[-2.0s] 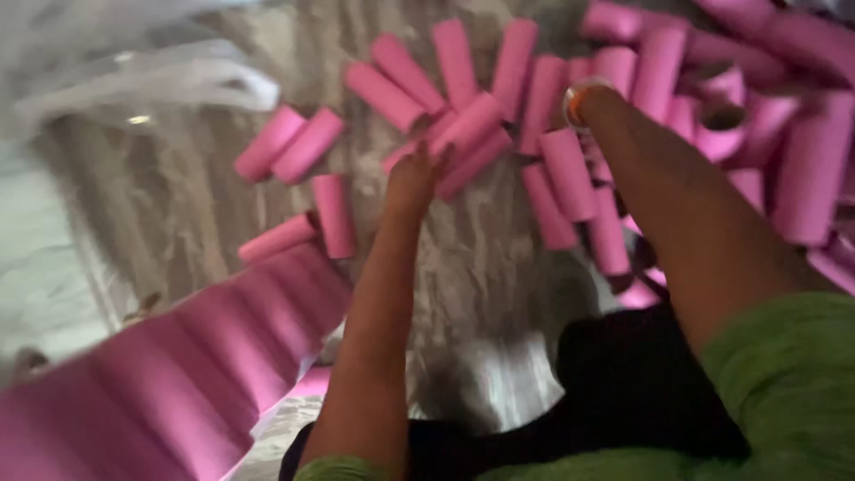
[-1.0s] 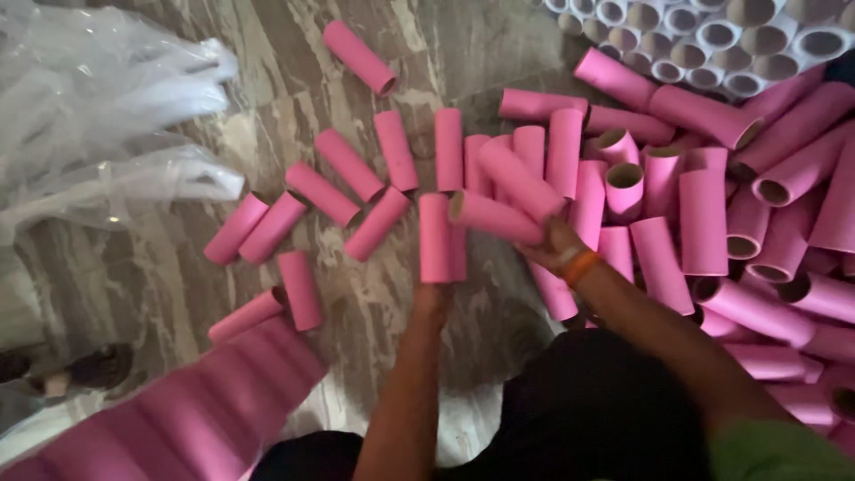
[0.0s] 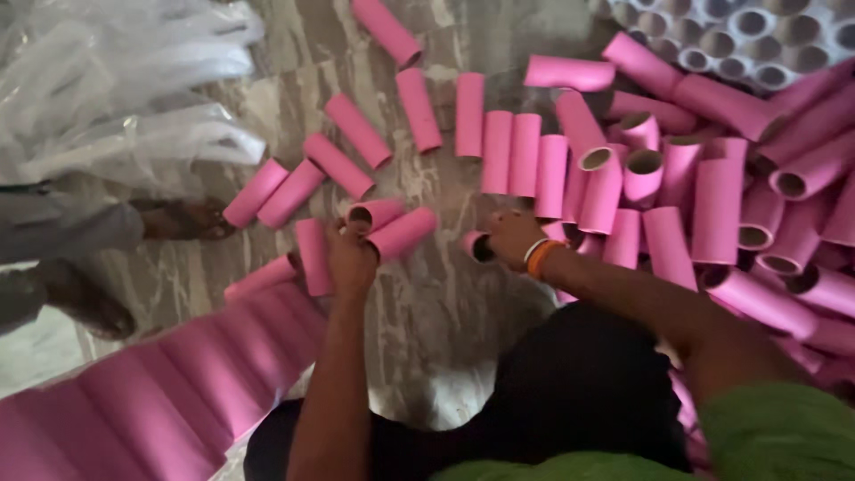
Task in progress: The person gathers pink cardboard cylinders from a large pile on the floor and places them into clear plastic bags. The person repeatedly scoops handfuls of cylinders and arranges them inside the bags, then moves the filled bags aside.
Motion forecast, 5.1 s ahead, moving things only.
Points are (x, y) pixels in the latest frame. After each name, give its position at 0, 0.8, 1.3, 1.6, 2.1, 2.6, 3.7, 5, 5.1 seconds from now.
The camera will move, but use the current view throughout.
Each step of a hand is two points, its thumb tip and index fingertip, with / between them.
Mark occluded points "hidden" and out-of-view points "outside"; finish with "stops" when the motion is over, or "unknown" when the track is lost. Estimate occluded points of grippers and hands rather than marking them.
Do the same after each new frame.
bunch of pink cardboard tubes: (390, 224) (504, 169) (433, 217) (395, 246) (394, 266) (325, 145) (390, 274) hidden hidden
bunch of pink cardboard tubes: (488, 244) (649, 147) (548, 198) (521, 137) (483, 189) (485, 198) (514, 230) hidden hidden
left hand: (364, 242)/(363, 226) (481, 182)/(487, 169) (402, 227)/(389, 199) (399, 265)/(399, 265) (371, 273)/(364, 263) (340, 171)/(335, 166) (402, 297)/(400, 284) unknown
right hand: (508, 243)/(499, 238) (675, 214)/(696, 188) (582, 213)/(562, 205) (552, 95)/(535, 100) (511, 175)/(504, 175) (516, 192)/(496, 181) (530, 192)/(521, 189) unknown

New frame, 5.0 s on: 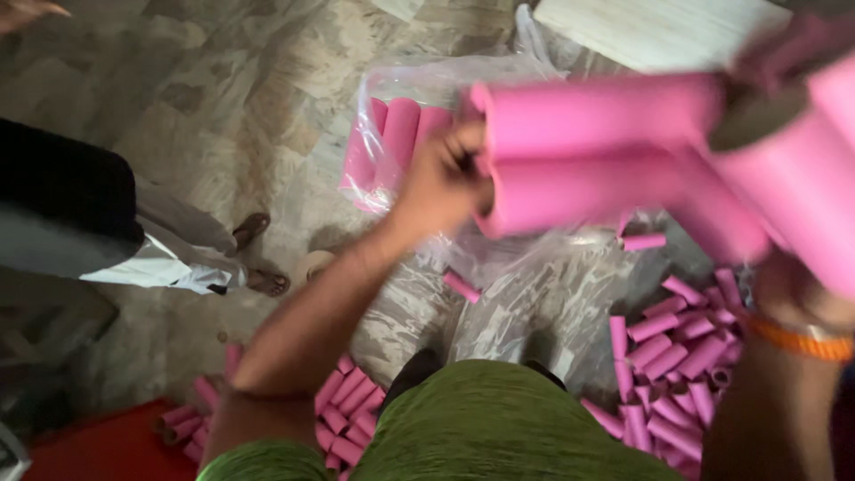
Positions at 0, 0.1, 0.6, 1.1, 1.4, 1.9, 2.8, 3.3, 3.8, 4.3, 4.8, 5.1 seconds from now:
clear plastic bag of pink tubes: (461, 167) (461, 167) (461, 167) (461, 167) (461, 167) (467, 158) (398, 106) (443, 122) (442, 130) (473, 149) (462, 138) (462, 138)
bunch of pink cardboard tubes: (594, 154) (492, 106) (367, 127) (429, 123) (429, 123) hidden hidden hidden hidden hidden hidden hidden
bunch of pink cardboard tubes: (782, 167) (722, 115) (644, 149) (552, 130) (552, 130) hidden hidden hidden hidden hidden hidden hidden
left hand: (503, 182)/(517, 151) (445, 127)/(453, 97) (381, 155)/(379, 124) (431, 227)/(438, 198) (378, 137)/(324, 72) (267, 83)/(250, 79) (295, 67)/(278, 77) (287, 56)/(269, 70) (282, 68)/(258, 63) (256, 89)/(265, 64) (476, 225)/(505, 157) (577, 339)/(629, 311)
right hand: (742, 167)/(750, 158) (707, 139)/(714, 127) (609, 174)/(627, 135) (540, 251)/(522, 213) (653, 153)/(680, 144) (757, 152)/(775, 143) (416, 109)/(431, 92) (536, 127)/(548, 150) (484, 108)/(499, 108) (687, 102)/(669, 118) (605, 135)/(645, 101) outside

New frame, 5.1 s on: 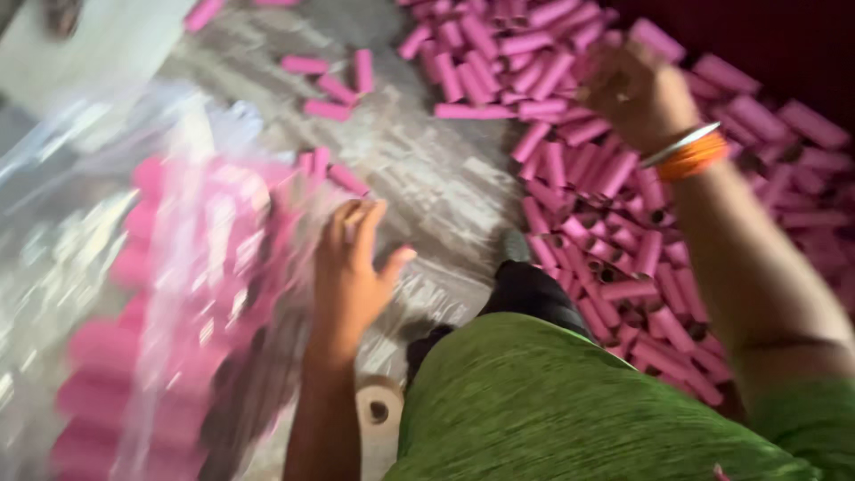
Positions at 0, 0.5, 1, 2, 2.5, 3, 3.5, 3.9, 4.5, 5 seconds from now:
bunch of pink cardboard tubes: hidden hidden (557, 195) (564, 205) (573, 221) (528, 214) (548, 207) (573, 233) (545, 204) (525, 203)
bunch of pink cardboard tubes: hidden hidden hidden (652, 261) (619, 286) (600, 288) (620, 258) (601, 283) (569, 286) (689, 307)
left hand: (409, 253)/(378, 203) (496, 204)/(503, 180) (556, 206)/(563, 182) (549, 204)/(553, 199) (558, 208)/(564, 204) (544, 230)/(542, 228) (535, 189)/(542, 188) (559, 217)/(564, 215) (535, 204)/(541, 207) (517, 197)/(518, 202)
right hand: (579, 101)/(580, 77) (594, 228)/(605, 220) (596, 228)/(615, 228) (656, 279)/(659, 279) (616, 285)/(649, 289) (584, 290)/(596, 286) (613, 265)/(625, 246) (594, 299)/(612, 290) (555, 303)/(560, 297) (654, 328)/(667, 324)

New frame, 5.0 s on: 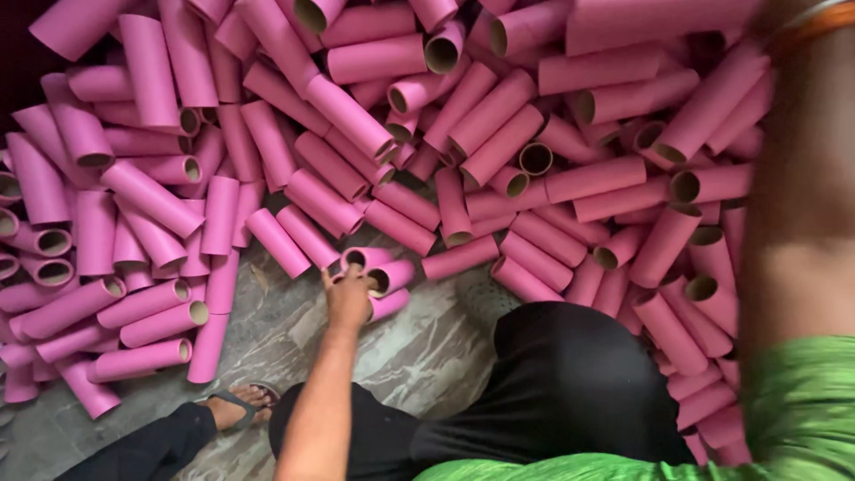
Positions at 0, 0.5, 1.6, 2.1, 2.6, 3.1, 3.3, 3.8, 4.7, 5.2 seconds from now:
bunch of pink cardboard tubes: (377, 278) (440, 127) (320, 316) (310, 351) (226, 436) hidden hidden hidden hidden hidden
bunch of pink cardboard tubes: (655, 24) (631, 75) (385, 247) (364, 294) (217, 301) hidden hidden hidden hidden hidden
left hand: (362, 293)/(372, 290) (409, 159)/(420, 147) (329, 326)/(327, 316) (312, 351)/(306, 343) outside unknown
right hand: (685, 108)/(681, 77) (667, 60)/(660, 40) (407, 263)/(378, 247) (352, 328)/(340, 320) (165, 259)/(128, 247) unknown

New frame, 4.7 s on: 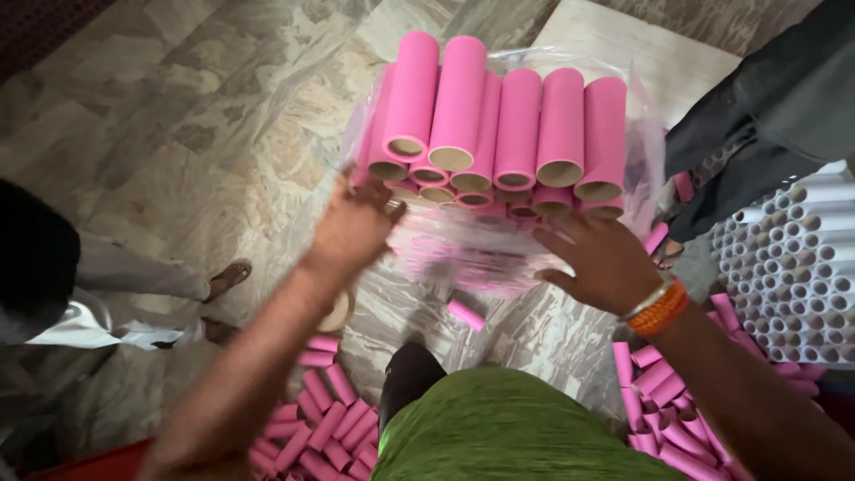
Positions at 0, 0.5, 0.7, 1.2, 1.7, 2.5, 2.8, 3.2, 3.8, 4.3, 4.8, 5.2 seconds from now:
clear plastic bag of pink tubes: (501, 167) (488, 151) (501, 159) (489, 156) (485, 154) (495, 145) (509, 149) (508, 149) (466, 131) (450, 150) (450, 150) (448, 169)
left hand: (390, 244)/(403, 200) (349, 102)/(329, 63) (367, 71)/(368, 64) (333, 93)/(318, 69) (310, 68)/(291, 55) (611, 68)/(567, 85) (509, 125)/(491, 97) (289, 112)/(297, 112) unknown
right hand: (544, 266)/(535, 225) (664, 117)/(712, 65) (647, 91)/(668, 86) (628, 124)/(666, 121) (598, 166)/(621, 157) (623, 99)/(636, 100) (690, 118)/(745, 80) (718, 100)/(745, 80) (586, 251)/(579, 247) (681, 229)/(666, 226) (550, 34)/(544, 12) outside

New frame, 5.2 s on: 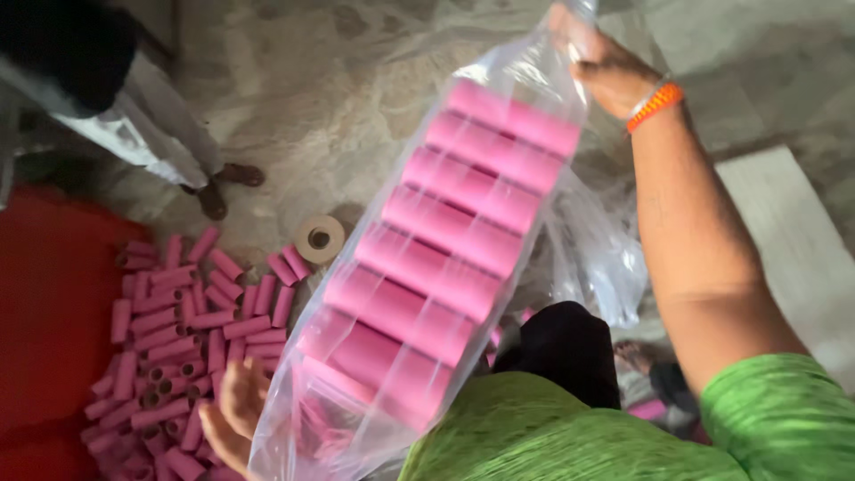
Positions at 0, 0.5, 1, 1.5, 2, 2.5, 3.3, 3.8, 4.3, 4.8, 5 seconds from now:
clear plastic bag of pink tubes: (434, 254) (449, 237) (506, 30) outside outside outside outside outside outside outside hidden
left hand: (239, 423)/(215, 386) (310, 345)/(276, 320) outside outside outside outside outside outside outside outside outside
right hand: (567, 70)/(553, 10) (568, 20)/(572, 35) outside outside outside outside outside outside outside outside outside

